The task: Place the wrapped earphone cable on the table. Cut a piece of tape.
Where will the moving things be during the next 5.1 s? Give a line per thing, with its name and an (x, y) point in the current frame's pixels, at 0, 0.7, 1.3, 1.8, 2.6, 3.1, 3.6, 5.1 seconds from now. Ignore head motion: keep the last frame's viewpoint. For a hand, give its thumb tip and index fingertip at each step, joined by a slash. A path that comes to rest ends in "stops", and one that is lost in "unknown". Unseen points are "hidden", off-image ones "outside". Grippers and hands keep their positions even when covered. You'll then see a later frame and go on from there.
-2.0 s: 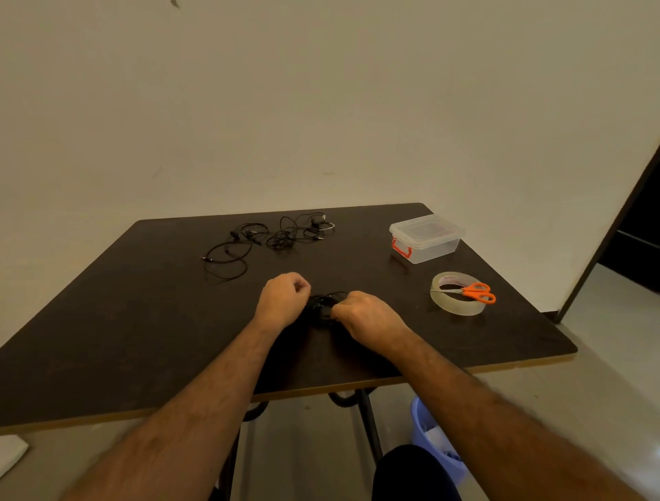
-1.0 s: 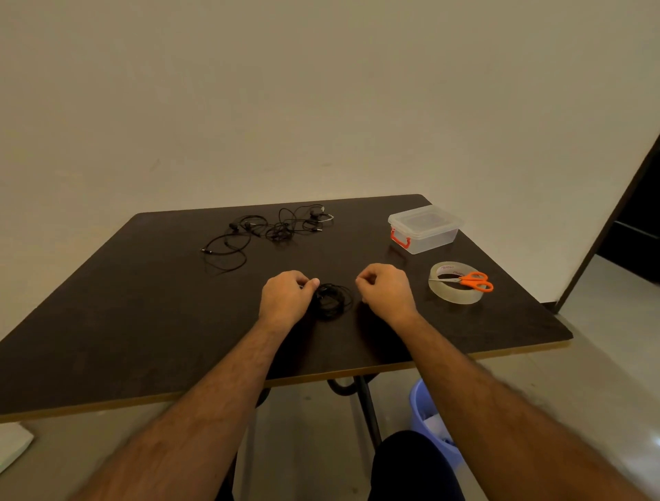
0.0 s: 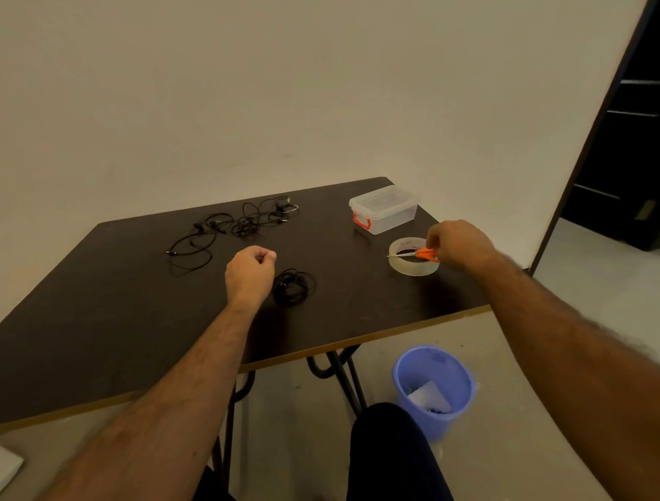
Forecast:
orange-handled scissors: (421, 254) (419, 254) (416, 247) (435, 232) (430, 252) (418, 246) (438, 235) (406, 284)
left hand: (270, 250)/(272, 254) (298, 274)/(298, 272) (291, 265)/(289, 262) (359, 258)/(354, 250) (395, 264)/(394, 265) (377, 274)/(375, 276) stops
right hand: (431, 257)/(430, 247) (424, 260)/(423, 246) (424, 254)/(421, 239) (431, 247)/(434, 233) (430, 262)/(430, 247) (409, 257)/(425, 241) (426, 235)/(430, 241) (394, 274)/(392, 296)

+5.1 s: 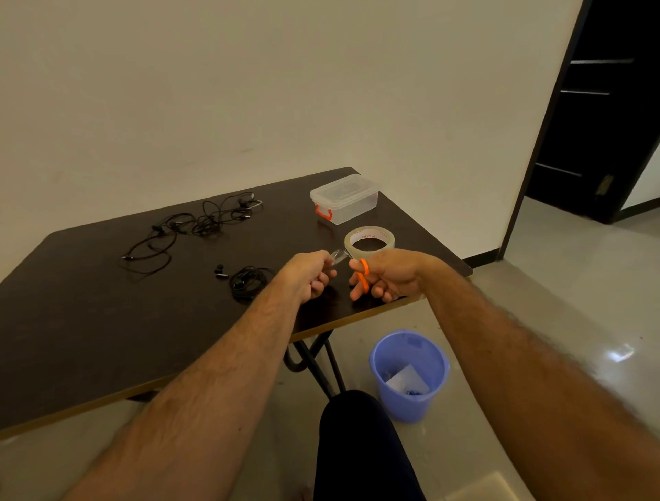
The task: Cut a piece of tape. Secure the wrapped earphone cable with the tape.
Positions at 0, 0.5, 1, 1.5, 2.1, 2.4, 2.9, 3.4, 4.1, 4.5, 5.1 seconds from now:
orange-handled scissors: (360, 271) (359, 269) (354, 270) (358, 270) (351, 271) (348, 270) (340, 265) (363, 240) stops
piece of clear tape: (338, 256) (333, 259) (329, 262) (317, 247) (324, 251) (329, 257) (328, 253) (310, 242) (319, 242) (255, 238) (261, 235)
left hand: (331, 265)/(335, 270) (324, 264)/(327, 272) (320, 266)/(324, 276) (314, 253)/(318, 255) (326, 258)/(328, 258) (345, 259)/(348, 261) (335, 254)/(340, 257) (308, 244)/(312, 244) (316, 243)/(322, 247) (246, 240)/(250, 245) (250, 277)/(251, 275)
right hand: (349, 262)/(351, 284) (348, 268)/(356, 282) (346, 274)/(356, 282) (352, 282)/(372, 262) (351, 283)/(362, 257) (352, 274)/(359, 262) (352, 270)/(350, 269) (369, 246)/(370, 237) (313, 215)/(318, 228) (261, 233)/(263, 238) (268, 230)/(269, 237)

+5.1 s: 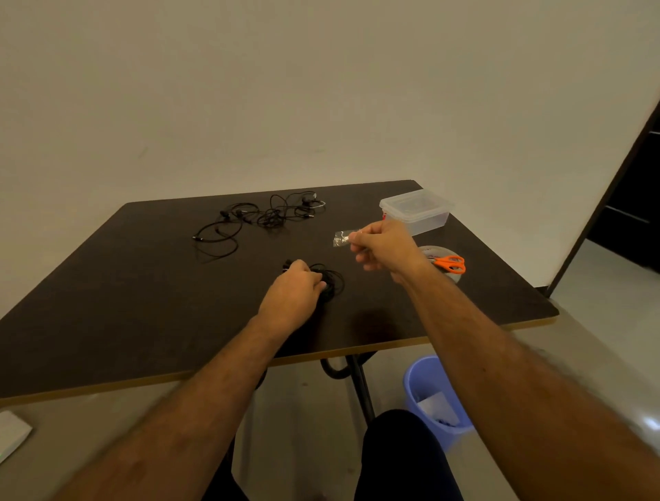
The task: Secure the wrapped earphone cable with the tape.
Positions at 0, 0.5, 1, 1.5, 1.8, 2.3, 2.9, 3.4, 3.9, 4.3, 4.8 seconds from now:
coiled black earphone cable: (326, 283) (329, 283) (324, 281) (323, 275) (326, 273) (322, 252) (319, 249) (305, 247) (308, 242) (316, 250) (316, 259)
piece of clear tape: (343, 239) (342, 248) (337, 244) (312, 237) (308, 234) (310, 209) (309, 209) (297, 207) (303, 205) (307, 215) (308, 219)
left hand: (324, 278)/(322, 276) (329, 293)/(326, 284) (325, 276)/(319, 284) (315, 257)/(319, 275) (314, 249)/(316, 268) (308, 232)/(316, 248) (305, 241)/(294, 228) (340, 288)/(322, 258) (317, 264)/(312, 260) (319, 261)/(309, 271) (334, 279)/(325, 284)
right hand: (352, 234)/(352, 242) (351, 244)/(351, 250) (344, 239)/(344, 245) (322, 234)/(318, 237) (321, 224)/(319, 240) (324, 199)/(319, 217) (335, 184)/(318, 214) (326, 185)/(310, 214) (324, 195)/(312, 208) (323, 219)/(320, 224) (320, 225)/(316, 230)

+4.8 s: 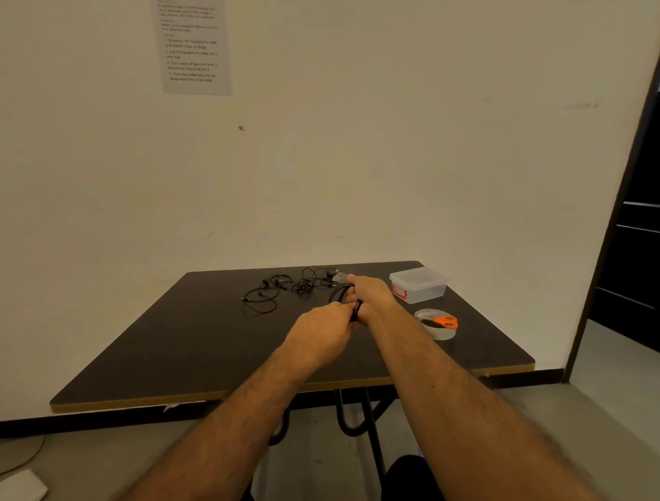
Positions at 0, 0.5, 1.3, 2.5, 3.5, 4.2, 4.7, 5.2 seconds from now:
coiled black earphone cable: (346, 301) (349, 296) (338, 300) (347, 307) (346, 312) (355, 318) stops
piece of clear tape: (340, 278) (341, 273) (367, 252) (349, 283) (351, 292) (360, 301) stops
left hand: (358, 314)/(352, 319) (348, 301)/(339, 315) (330, 279)/(328, 295) (345, 278)/(345, 299) (347, 288)/(349, 302) (361, 304)/(362, 308) (362, 301)/(362, 299) (362, 300)/(368, 296)
right hand: (347, 283)/(345, 285) (346, 278)/(343, 282) (372, 248)/(376, 251) (355, 284)/(357, 287) (354, 286)/(355, 295) (362, 300)/(361, 310) (365, 305)/(362, 322) (363, 305)/(359, 317)

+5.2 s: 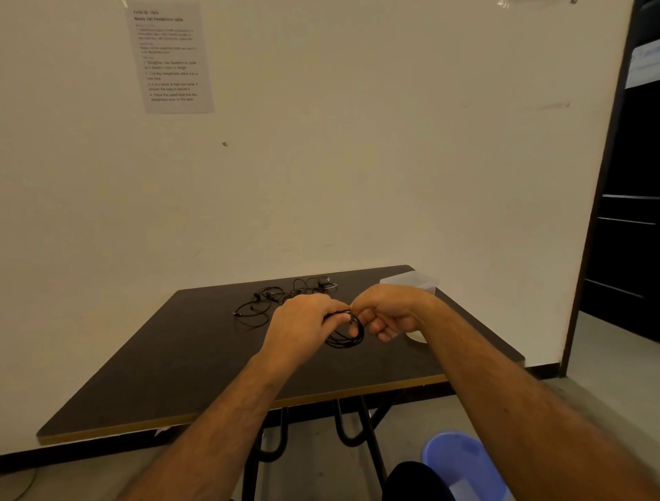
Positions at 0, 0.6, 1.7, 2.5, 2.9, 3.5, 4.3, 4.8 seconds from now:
piece of clear tape: (350, 310) (341, 306) (336, 308) (347, 317) (340, 309) (338, 312) (339, 311) (346, 313)
left hand: (348, 309)/(353, 305) (339, 303)/(342, 301) (331, 304)/(334, 318) (347, 312)/(354, 322) (334, 302)/(339, 320) (337, 305)/(338, 324) (328, 295)/(337, 314) (314, 310)/(340, 337)
right hand: (350, 313)/(346, 325) (344, 300)/(341, 318) (332, 318)/(326, 303) (345, 319)/(345, 318) (340, 302)/(334, 298) (338, 310)/(335, 311) (339, 313)/(338, 311) (349, 315)/(347, 314)

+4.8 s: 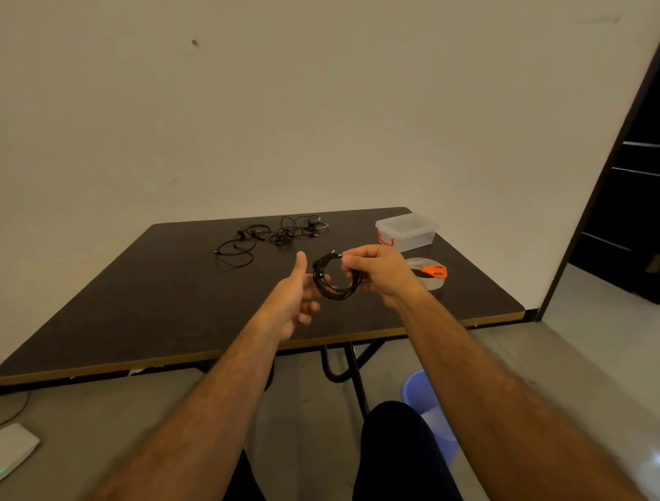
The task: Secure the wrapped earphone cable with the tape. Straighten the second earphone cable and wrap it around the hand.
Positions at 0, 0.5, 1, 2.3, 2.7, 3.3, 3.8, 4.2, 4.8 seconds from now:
piece of clear tape: (339, 255) (338, 260) (344, 266) (352, 274) (352, 274) (352, 274) (352, 274) hidden hidden
loose black earphone cable: (241, 243) (241, 243) (241, 243) (241, 243) (241, 243) (255, 250) (245, 195) (266, 135) (258, 89)
left hand: (303, 251)/(331, 282) (324, 275)/(321, 273) (324, 274)/(324, 271) (242, 254)/(241, 245) (247, 253)/(240, 243) (252, 235)/(248, 246) (239, 135)/(247, 158) (243, 32)/(232, 15) outside
right hand: (343, 258)/(340, 257) (342, 263)/(340, 262) (350, 267)/(349, 267) (272, 258)/(277, 249) (257, 253)/(260, 239) (250, 251)/(248, 242) (259, 148)/(252, 153) (282, 44)/(244, 48) outside

